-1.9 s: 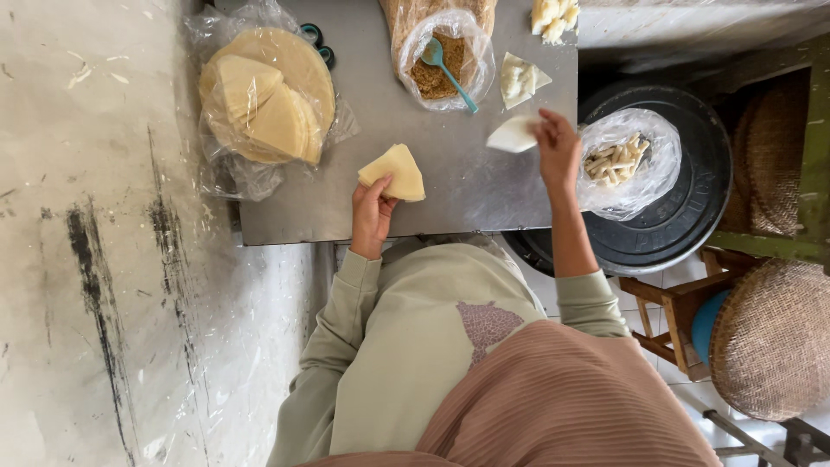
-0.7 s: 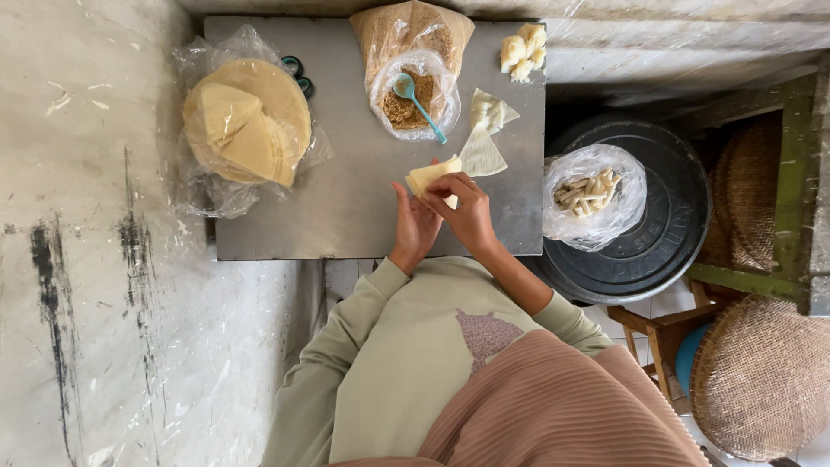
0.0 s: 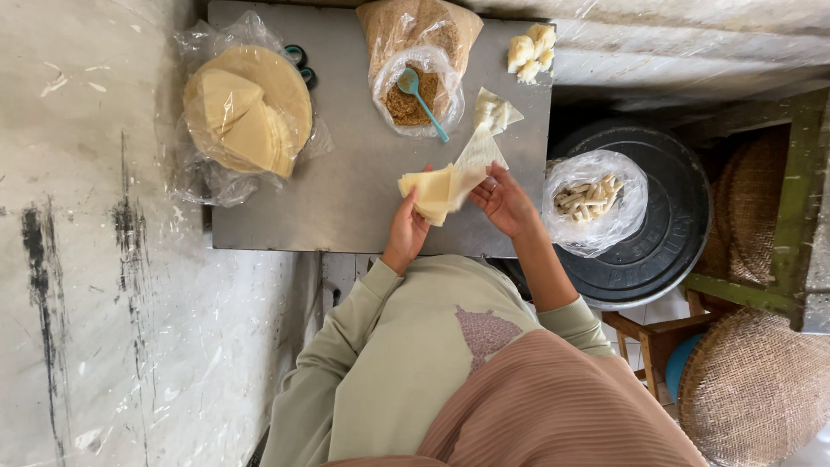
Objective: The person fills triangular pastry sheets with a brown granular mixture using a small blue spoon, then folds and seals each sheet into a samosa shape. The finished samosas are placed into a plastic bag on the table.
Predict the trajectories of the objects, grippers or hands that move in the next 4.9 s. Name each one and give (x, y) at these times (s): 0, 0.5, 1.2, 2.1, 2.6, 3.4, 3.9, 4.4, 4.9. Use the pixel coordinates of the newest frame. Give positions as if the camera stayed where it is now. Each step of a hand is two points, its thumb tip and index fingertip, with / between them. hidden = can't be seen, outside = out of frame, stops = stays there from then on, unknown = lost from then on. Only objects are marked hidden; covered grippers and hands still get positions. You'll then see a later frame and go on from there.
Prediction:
stack of triangular pastry sheets: (429, 192) (367, 188) (404, 186) (388, 183) (422, 175) (405, 188) (402, 189) (419, 178) (422, 192)
triangular pastry sheet: (468, 178) (432, 158) (366, 155) stops
triangular pastry sheet: hidden hidden (445, 168) (476, 158) (478, 161) (478, 161) hidden hidden hidden
triangular pastry sheet: hidden hidden hidden hidden hidden (498, 127) (474, 173) stops
left hand: (413, 188)/(429, 170) (330, 201)/(350, 169) (373, 186)/(391, 159) (353, 183)/(374, 160) (381, 179)/(412, 154) (389, 184)/(401, 168) (385, 184)/(396, 169) (381, 180)/(421, 161) (414, 181)/(430, 175)
right hand: (496, 167)/(486, 169) (438, 162)/(441, 142) (465, 159)/(454, 157) (486, 175)/(469, 161) (422, 200)/(428, 186) (498, 151)/(496, 138) (486, 191)/(468, 180) (421, 200)/(427, 188) (447, 174)/(447, 177)

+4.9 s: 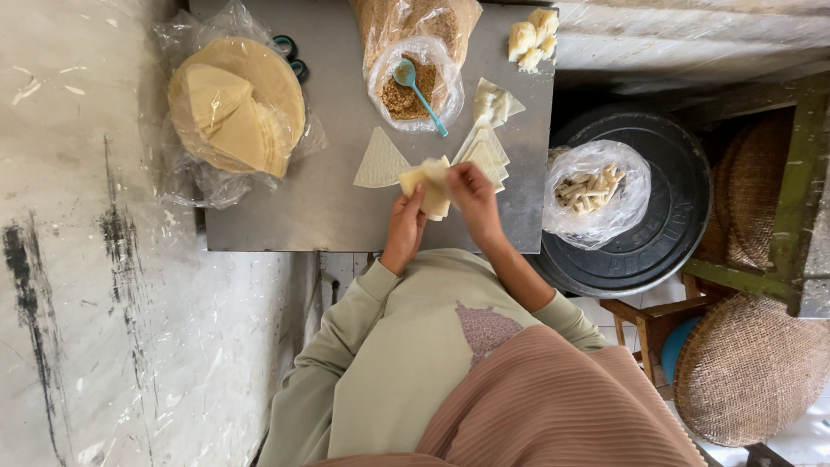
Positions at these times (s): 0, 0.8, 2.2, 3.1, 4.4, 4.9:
stack of triangular pastry sheets: (425, 189) (319, 182) (417, 188) (401, 187) (414, 191) (320, 186)
triangular pastry sheet: (437, 174) (383, 157) stops
triangular pastry sheet: hidden hidden (424, 172) (472, 176) hidden (472, 198)
triangular pastry sheet: hidden hidden hidden hidden (464, 183) (418, 137)
left hand: (418, 179)/(433, 172) (299, 208)/(302, 180) (419, 195)/(427, 189) (394, 187)/(398, 180) (389, 187)/(409, 179) (295, 209)/(308, 183)
right hand: (452, 172)/(452, 174) (394, 197)/(392, 166) (437, 188)/(432, 183) (490, 194)/(472, 183) (495, 170)/(476, 166) (417, 168)/(417, 148)

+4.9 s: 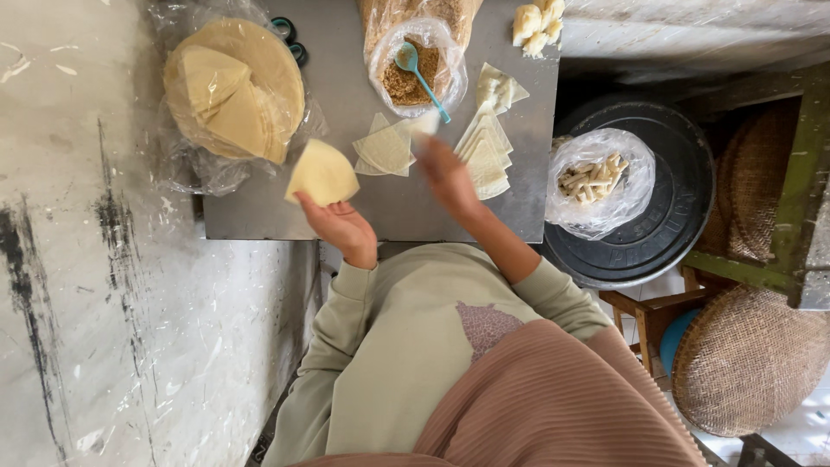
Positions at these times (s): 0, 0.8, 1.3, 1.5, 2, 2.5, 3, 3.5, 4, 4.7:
stack of triangular pastry sheets: (322, 175) (408, 173) (367, 179) (348, 184) (387, 174) (410, 191) (408, 192) (408, 194) (433, 189) (434, 183)
triangular pastry sheet: (423, 127) (384, 146) (384, 146) hidden hidden hidden hidden hidden hidden hidden
triangular pastry sheet: hidden hidden (481, 145) (391, 151) stops
triangular pastry sheet: hidden hidden hidden hidden hidden (503, 145) (484, 185) (484, 186) (490, 188) (490, 188)
left hand: (297, 198)/(309, 173) (396, 186)/(414, 183) (341, 191)/(359, 170) (306, 216)/(336, 179) (370, 197)/(388, 183) (384, 191)/(404, 181) (381, 192)/(400, 182) (380, 193)/(399, 184) (391, 192)/(435, 184) (409, 204)/(440, 190)
right hand: (421, 159)/(421, 138) (421, 188)/(419, 180) (494, 144)/(491, 133) (404, 177)/(408, 144) (400, 199)/(399, 188) (514, 159)/(510, 145) (491, 206)/(473, 194) (492, 207)/(474, 195) (448, 206)/(451, 195) (439, 204)/(443, 195)

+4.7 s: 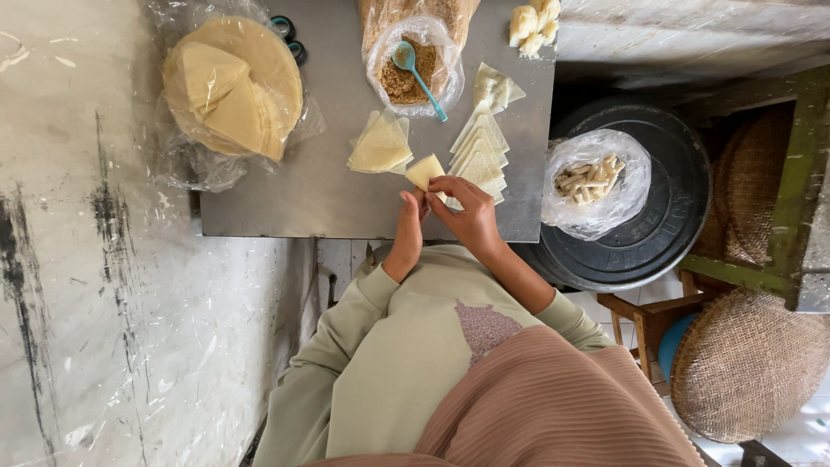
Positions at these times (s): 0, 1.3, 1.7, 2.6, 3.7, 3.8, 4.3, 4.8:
stack of triangular pastry sheets: (427, 175) (409, 186) (409, 191) (432, 183) stops
triangular pastry sheet: hidden (497, 155) (477, 190) (482, 181) stops
left hand: (402, 196)/(434, 183) (389, 188)/(403, 180) (387, 193)/(403, 183) (411, 205)/(436, 207) (420, 198)/(436, 202) (420, 197)/(436, 202) (432, 202)/(434, 202) (416, 195)/(436, 190)
right hand: (431, 195)/(434, 186) (502, 183)/(493, 166) (489, 214)/(469, 197) (433, 201)/(434, 189) stops

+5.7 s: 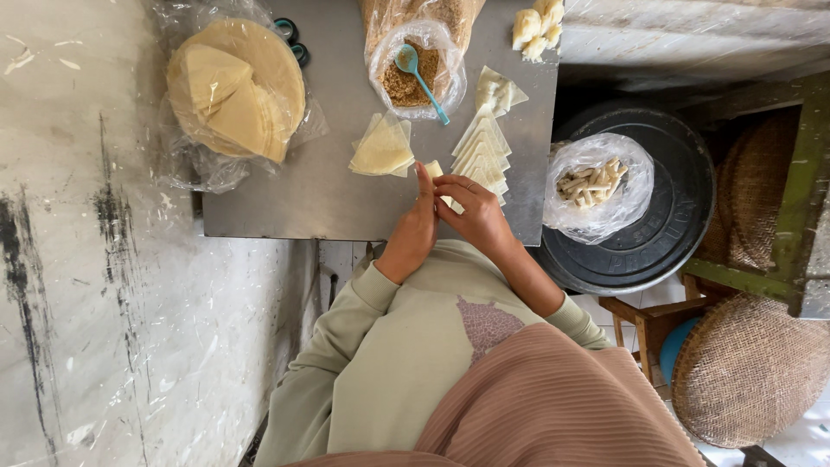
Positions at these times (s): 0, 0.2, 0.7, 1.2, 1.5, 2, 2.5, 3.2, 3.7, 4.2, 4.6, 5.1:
stack of triangular pastry sheets: (433, 175) (432, 175) (432, 177) (424, 183) (377, 181) (347, 181) (401, 182) (436, 198) (433, 206) (410, 197) (416, 198) (404, 172)
triangular pastry sheet: hidden hidden hidden (449, 167) (474, 157) (386, 156) stops
triangular pastry sheet: hidden hidden hidden hidden hidden hidden hidden (446, 188) (492, 187) (472, 203) (475, 209) (478, 212)
left hand: (433, 210)/(413, 166) (434, 210)/(412, 167) (428, 201)/(398, 157) (410, 194)/(386, 149) (358, 197)/(332, 161) (328, 201)/(291, 169) (382, 197)/(362, 157) (447, 208)/(424, 167) (430, 212)/(409, 171) (406, 199)/(388, 175) (400, 195)/(394, 175) (381, 184)/(347, 160)
right hand: (436, 201)/(437, 190) (438, 197)/(437, 187) (437, 196)/(437, 184) (463, 174)/(458, 168) (500, 149)/(486, 145) (383, 184)/(380, 163) (410, 199)/(408, 190) (453, 198)/(447, 197) (526, 171)/(511, 169) (490, 221)/(471, 211) (485, 233)/(471, 221) (510, 201)/(528, 176)

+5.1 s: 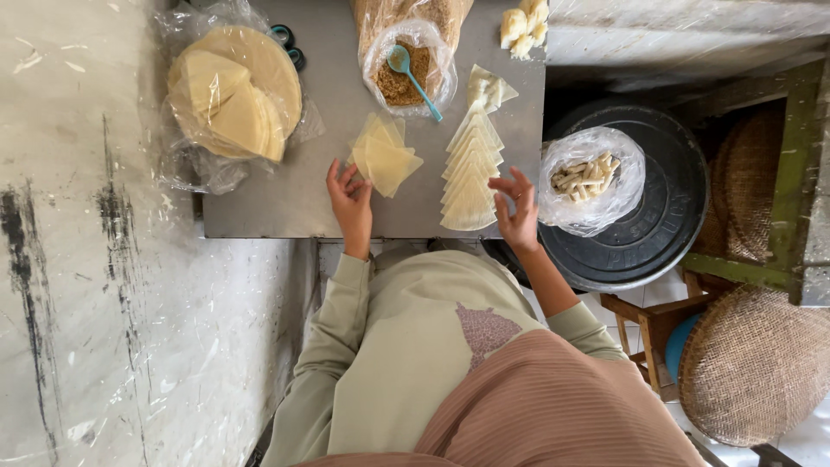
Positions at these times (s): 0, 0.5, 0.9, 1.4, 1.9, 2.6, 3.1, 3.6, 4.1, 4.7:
stack of triangular pastry sheets: (393, 166) (387, 164) (293, 158) (344, 177) hidden hidden hidden hidden hidden hidden
triangular pastry sheet: hidden hidden hidden hidden (313, 173) (465, 208) (468, 214) stops
left hand: (370, 178)/(336, 156) (368, 163)/(360, 164) (316, 184)/(312, 180) (351, 205)/(350, 194) (309, 173)/(299, 169) (456, 221)/(442, 226) (456, 225)/(443, 231) (463, 203)/(447, 195) (467, 202)/(442, 173) (467, 200)/(447, 171)
right hand: (498, 191)/(514, 166) (511, 173)/(523, 154) (516, 166)/(528, 147) (506, 165)/(519, 146) (495, 172)/(503, 153) (476, 201)/(478, 194) (477, 213)/(486, 198) (475, 218)/(485, 201) (474, 218)/(488, 196) (557, 74)/(537, 33)

